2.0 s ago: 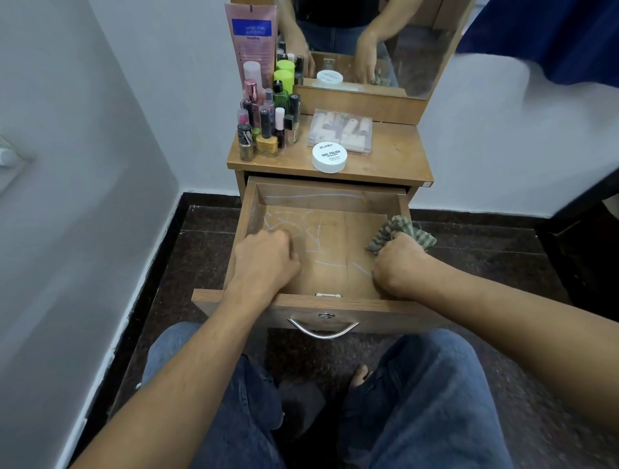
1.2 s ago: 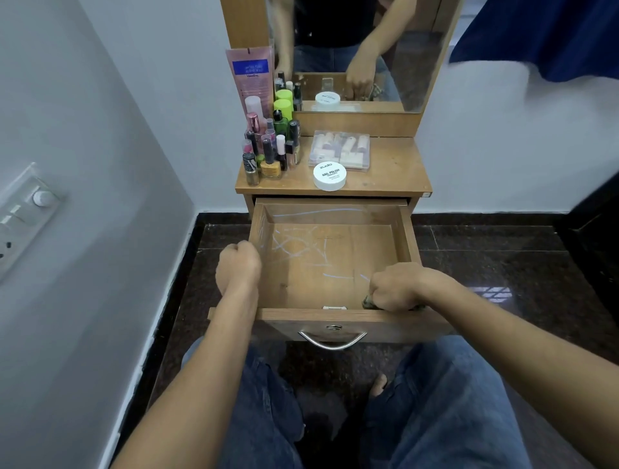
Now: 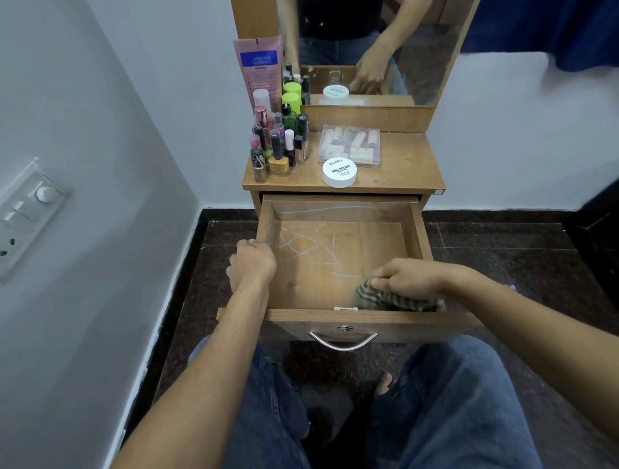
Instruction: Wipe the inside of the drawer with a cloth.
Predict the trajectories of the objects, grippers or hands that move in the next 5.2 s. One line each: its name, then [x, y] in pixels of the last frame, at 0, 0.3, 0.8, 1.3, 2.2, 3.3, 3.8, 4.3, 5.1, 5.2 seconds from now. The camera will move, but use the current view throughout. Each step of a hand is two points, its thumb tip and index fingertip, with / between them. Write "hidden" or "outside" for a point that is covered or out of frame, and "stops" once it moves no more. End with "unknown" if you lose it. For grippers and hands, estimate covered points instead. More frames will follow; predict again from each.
green striped cloth: [389, 300] [359, 302] [301, 304] [295, 265] [276, 219] [310, 274] [309, 215] [286, 208] [340, 212] [350, 212]
left hand: [248, 241]/[245, 245] [247, 241]/[244, 244] [246, 242]/[243, 244] [246, 242]/[246, 243] [251, 242]/[254, 243] [265, 229]/[266, 266] [259, 239]/[261, 255] [265, 248]/[251, 244] [265, 260]/[256, 254] [265, 260]/[256, 254]
right hand: [369, 284]/[370, 301] [363, 306]/[375, 317] [283, 299]/[295, 305] [302, 247]/[290, 247] [261, 226]/[264, 220] [320, 267]/[313, 269] [317, 239]/[299, 230] [302, 229]/[284, 216] [352, 235]/[328, 220] [361, 238]/[338, 220]

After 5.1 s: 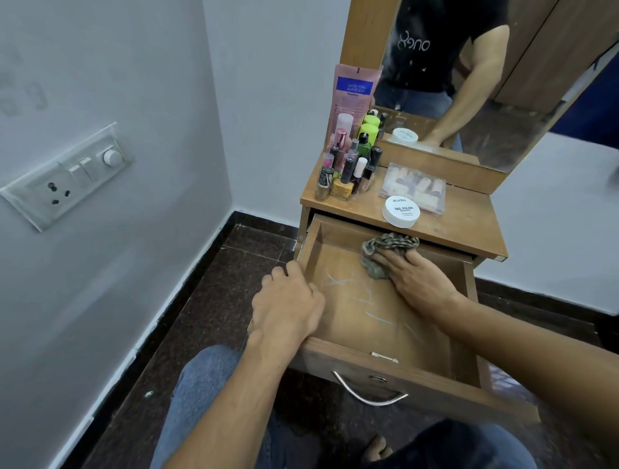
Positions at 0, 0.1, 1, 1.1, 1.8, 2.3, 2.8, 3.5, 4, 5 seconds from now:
green striped cloth: [387, 251] [397, 254] [411, 294] [408, 289] [343, 265] [334, 258] [333, 295] [380, 294] [405, 330] [352, 337]
right hand: [394, 279]/[372, 256] [402, 284]/[382, 259] [405, 296]/[408, 309] [399, 298]/[406, 296] [331, 279]/[336, 254] [316, 278]/[316, 262] [328, 332]/[307, 337] [396, 322]/[379, 317] [421, 358]/[404, 361] [364, 346]/[352, 347]

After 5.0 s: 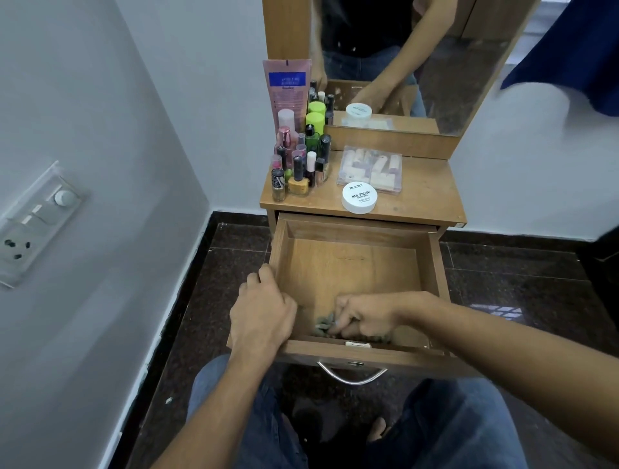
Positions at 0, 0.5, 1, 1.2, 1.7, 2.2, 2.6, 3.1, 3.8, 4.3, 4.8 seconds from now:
green striped cloth: [331, 326] [409, 333] [399, 283] [407, 329] [406, 336] [312, 274] [294, 230] [290, 285] [304, 237] [388, 245] [396, 252]
right hand: [342, 332]/[333, 335] [414, 320]/[403, 311] [405, 296]/[418, 292] [399, 317]/[413, 318] [386, 321]/[404, 333] [326, 254]/[309, 260] [292, 228]/[294, 230] [294, 294]/[281, 281] [331, 251]/[308, 236] [390, 264]/[379, 242] [396, 268]/[399, 258]

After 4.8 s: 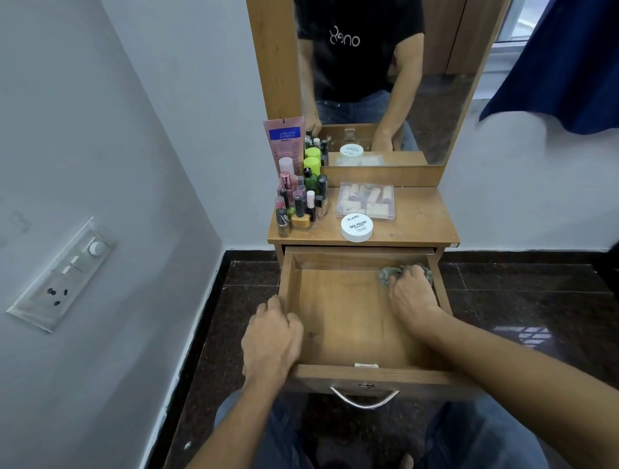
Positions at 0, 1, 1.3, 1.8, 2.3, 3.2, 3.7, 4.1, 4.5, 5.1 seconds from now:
green striped cloth: [399, 276] [397, 352] [309, 298] [297, 270] [308, 353] [418, 264] [430, 323] [414, 358] [334, 351] [276, 259]
left hand: [286, 313]/[283, 304] [285, 311]/[280, 303] [279, 308]/[280, 294] [278, 301]/[287, 302] [280, 286]/[289, 323] [286, 300]/[286, 309] [282, 300]/[288, 314] [250, 298]/[262, 291] [224, 306]/[228, 286] [227, 304]/[231, 284]
right hand: [400, 291]/[402, 281] [376, 330]/[385, 348] [317, 280]/[306, 274] [290, 281]/[291, 261] [310, 351]/[303, 359] [426, 287]/[419, 276] [437, 337]/[430, 334] [437, 368]/[421, 375] [350, 344]/[330, 345] [287, 274]/[282, 256]

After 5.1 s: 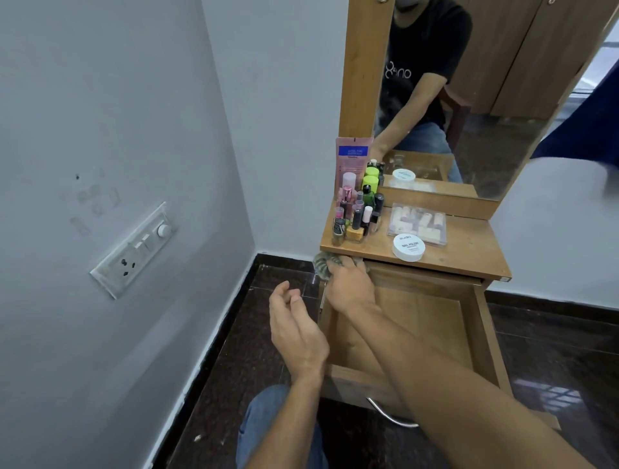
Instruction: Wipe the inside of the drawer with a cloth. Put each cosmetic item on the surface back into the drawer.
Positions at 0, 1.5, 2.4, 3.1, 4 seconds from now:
green striped cloth: [329, 265] [479, 377] [465, 217] [473, 229] [473, 229]
round white jar: [408, 247] [408, 247] [408, 247] [407, 246] [398, 306]
left hand: [291, 297]/[291, 280] [339, 298]/[309, 292] [347, 306]/[317, 309] [350, 306]/[320, 312] [350, 306]/[316, 315]
right hand: [334, 282]/[330, 264] [518, 441]/[479, 386] [457, 220]/[461, 217] [402, 249]/[411, 239] [387, 311]/[406, 299]

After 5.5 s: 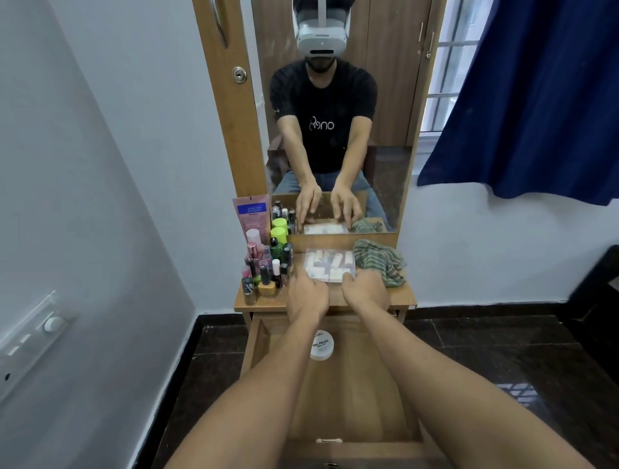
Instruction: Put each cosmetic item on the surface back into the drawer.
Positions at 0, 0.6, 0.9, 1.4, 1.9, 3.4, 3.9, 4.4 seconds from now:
clear plastic cosmetics box: [329, 265] [330, 290] [341, 326] [355, 365] [361, 374] [357, 355] [342, 366] [342, 366]
left hand: [312, 283]/[307, 272] [308, 303]/[304, 304] [322, 341]/[317, 336] [350, 388]/[336, 386] [345, 384]/[336, 377] [318, 360]/[309, 344] [287, 367]/[290, 358] [283, 357]/[283, 348]
right hand: [351, 273]/[354, 285] [350, 299]/[358, 311] [362, 337]/[373, 343] [377, 372]/[387, 380] [369, 407]/[377, 396] [361, 369]/[362, 354] [264, 265]/[262, 253] [257, 270]/[259, 264]

